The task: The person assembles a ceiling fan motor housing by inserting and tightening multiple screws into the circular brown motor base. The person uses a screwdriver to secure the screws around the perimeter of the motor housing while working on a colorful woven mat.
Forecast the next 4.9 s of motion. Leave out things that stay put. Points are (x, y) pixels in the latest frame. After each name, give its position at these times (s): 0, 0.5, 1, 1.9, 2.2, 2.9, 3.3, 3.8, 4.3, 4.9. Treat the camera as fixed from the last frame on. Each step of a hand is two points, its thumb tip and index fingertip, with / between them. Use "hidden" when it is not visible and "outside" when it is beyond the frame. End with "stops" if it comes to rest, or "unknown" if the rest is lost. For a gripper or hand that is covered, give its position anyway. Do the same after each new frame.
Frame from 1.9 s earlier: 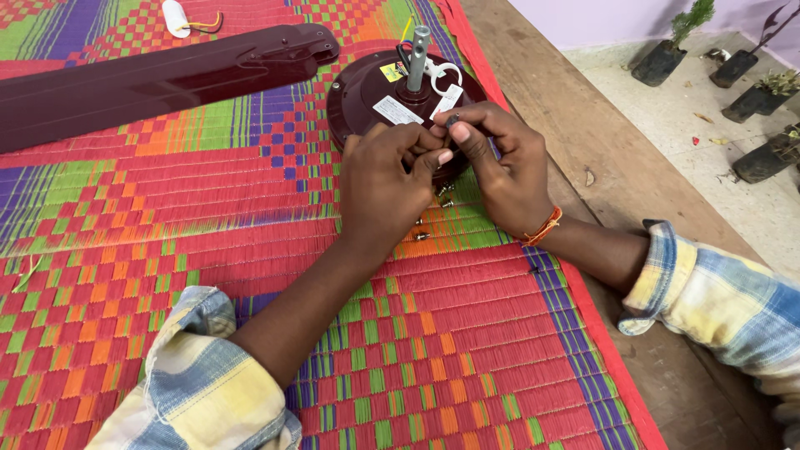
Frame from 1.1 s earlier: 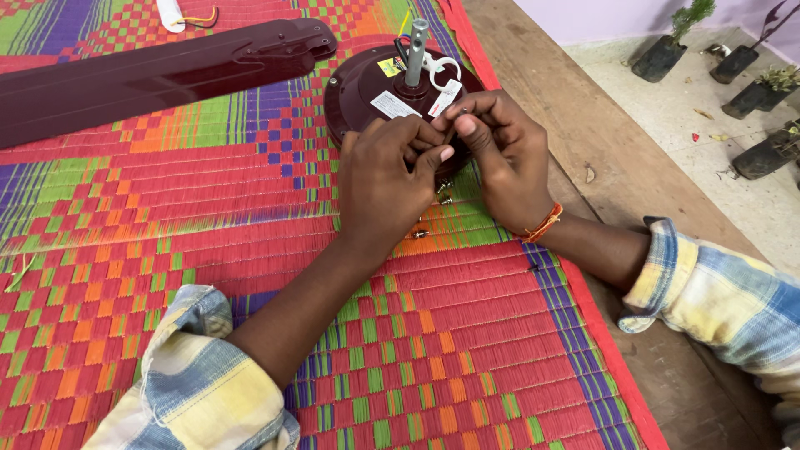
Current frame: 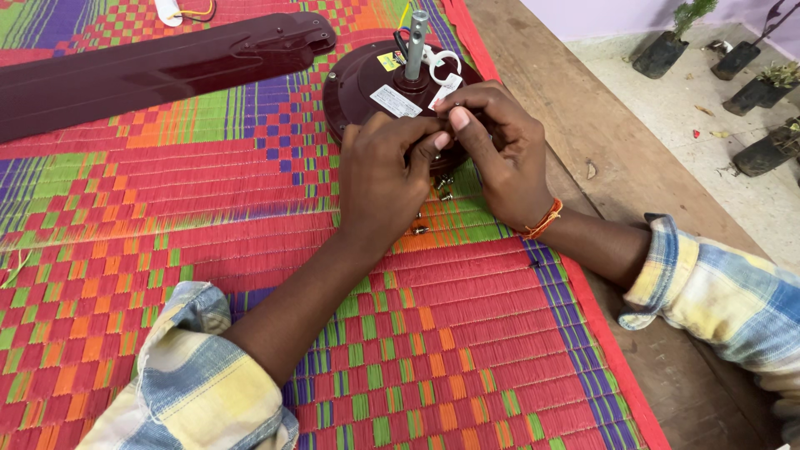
left hand: (447, 135)/(442, 128) (450, 138)/(444, 128) (446, 131)/(442, 124) (457, 138)/(455, 130) (451, 132)/(449, 124) (457, 136)/(446, 138) (453, 140)/(446, 138) (457, 136)/(443, 142) (456, 139)/(437, 148) (458, 140)/(434, 142)
right hand: (458, 116)/(445, 110) (459, 118)/(444, 112) (456, 119)/(437, 111) (460, 126)/(450, 117) (457, 123)/(461, 120) (457, 124)/(447, 118) (451, 134)/(454, 120) (454, 129)/(449, 125) (453, 123)/(443, 123) (453, 123)/(435, 118)

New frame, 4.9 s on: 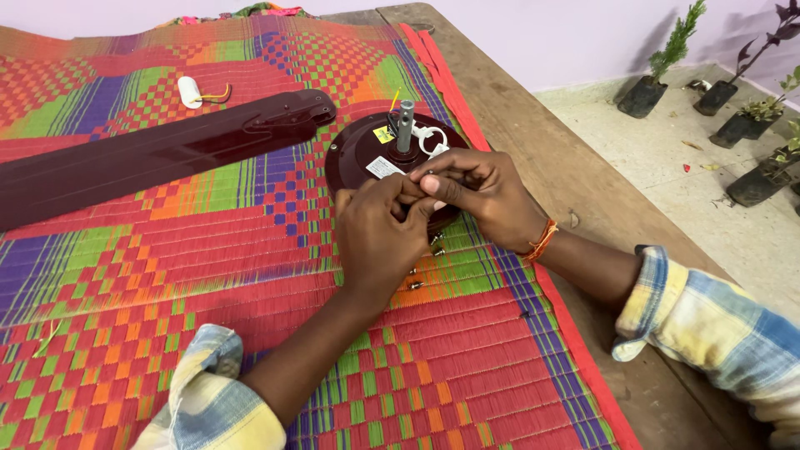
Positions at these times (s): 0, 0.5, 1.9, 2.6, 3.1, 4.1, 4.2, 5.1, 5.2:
small metal screwdriver: hidden hidden hidden hidden (463, 162) (426, 191) (428, 192) hidden hidden
left hand: (439, 197)/(418, 199) (425, 185)/(423, 172) (397, 186)/(392, 152) (389, 180)/(381, 149) (397, 199)/(392, 155) (416, 180)/(422, 169) (421, 183)/(424, 178) (435, 186)/(423, 188) (435, 186)/(421, 187)
right hand: (433, 183)/(418, 178) (493, 123)/(485, 132) (480, 136)/(476, 143) (483, 130)/(483, 137) (461, 170)/(454, 160) (420, 204)/(435, 188) (425, 202)/(440, 195) (424, 205)/(440, 177) (423, 209)/(435, 173)

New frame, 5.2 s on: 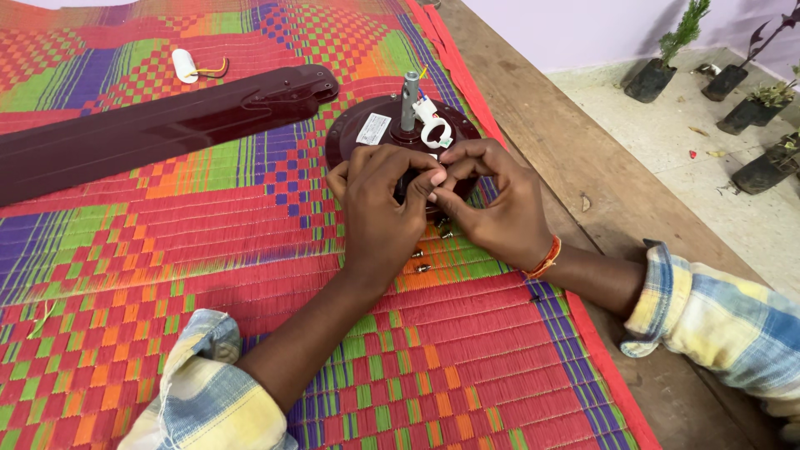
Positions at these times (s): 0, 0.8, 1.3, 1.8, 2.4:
left hand: (446, 171)/(431, 171) (444, 173)/(441, 172) (446, 176)/(448, 166) (462, 183)/(445, 172) (442, 169)/(442, 172)
right hand: (433, 194)/(446, 157) (435, 198)/(446, 183) (439, 197)/(445, 187) (442, 201)/(451, 184) (435, 198)/(447, 190)

